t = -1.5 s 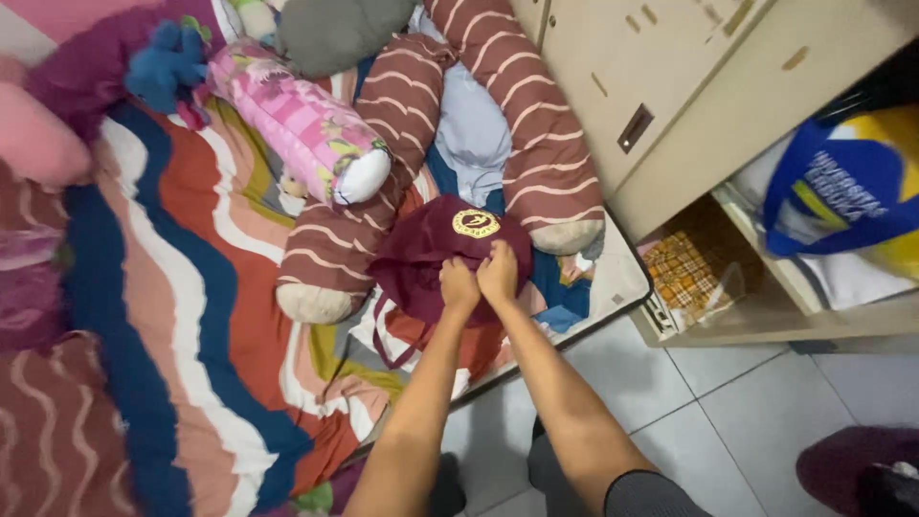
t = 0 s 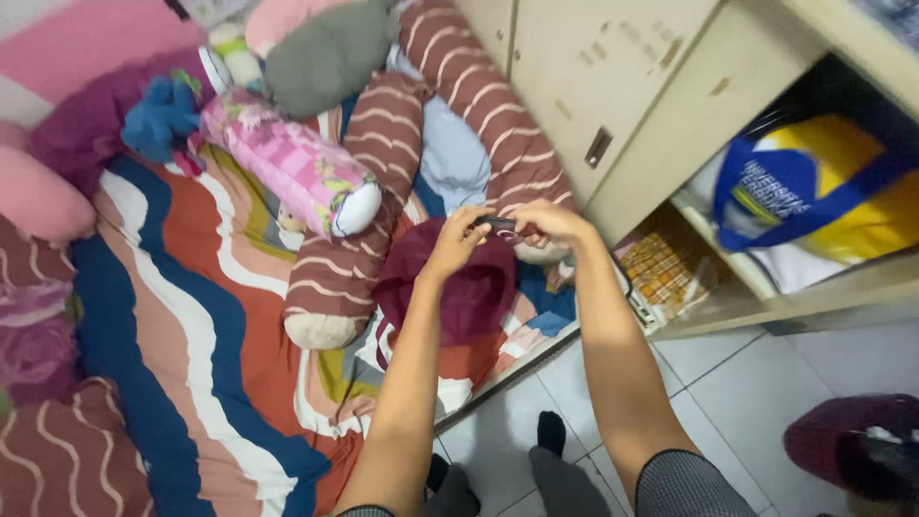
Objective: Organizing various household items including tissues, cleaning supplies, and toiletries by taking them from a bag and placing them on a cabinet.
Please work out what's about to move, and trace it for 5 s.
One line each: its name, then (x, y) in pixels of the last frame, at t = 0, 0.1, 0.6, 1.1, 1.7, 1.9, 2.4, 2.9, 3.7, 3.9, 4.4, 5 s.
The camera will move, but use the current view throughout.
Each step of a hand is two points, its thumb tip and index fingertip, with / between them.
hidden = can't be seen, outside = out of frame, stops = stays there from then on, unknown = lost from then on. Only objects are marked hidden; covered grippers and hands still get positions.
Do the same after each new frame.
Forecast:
black and red Colgate toothpaste tube: (504, 225) (532, 207) (863, 89) outside outside outside outside outside hidden hidden hidden hidden
maroon tote bag with yellow logo: (445, 284) (445, 284) (445, 284) (445, 284) (445, 284) (445, 284) (445, 284) (445, 284) (455, 267) (454, 270) (465, 271) (465, 298)
dark toothpaste tube with red end and green accent: hidden hidden hidden hidden hidden hidden hidden hidden hidden hidden (434, 250) (460, 304)
left hand: (490, 226)/(493, 211) (503, 213)/(509, 193) (786, 131)/(797, 115) outside outside outside outside (558, 158)/(562, 129) (437, 286)/(432, 285) (423, 267)/(407, 247) (432, 258)/(429, 249) (453, 300)/(443, 286)
right hand: (516, 224)/(507, 223) (545, 187)/(532, 192) outside outside outside outside outside (585, 149)/(585, 119) (446, 285)/(449, 282) (448, 253)/(446, 228) (441, 233)/(443, 217) (451, 278)/(463, 257)

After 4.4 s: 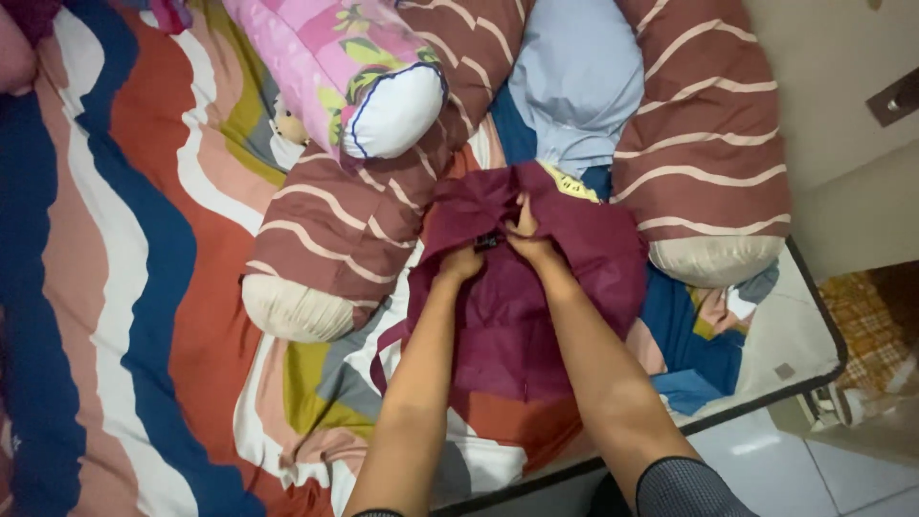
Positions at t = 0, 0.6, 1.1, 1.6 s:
maroon tote bag with yellow logo: (524, 284) (508, 320) stops
dark toothpaste tube with red end and green accent: (487, 241) (505, 338) (503, 314) (606, 331)
left hand: (480, 252)/(478, 238) (498, 330)/(488, 302) (522, 312)/(515, 307) (632, 407)/(645, 413)
right hand: (506, 218)/(518, 193) (502, 293)/(529, 264) (513, 307)/(516, 301) (687, 315)/(673, 311)

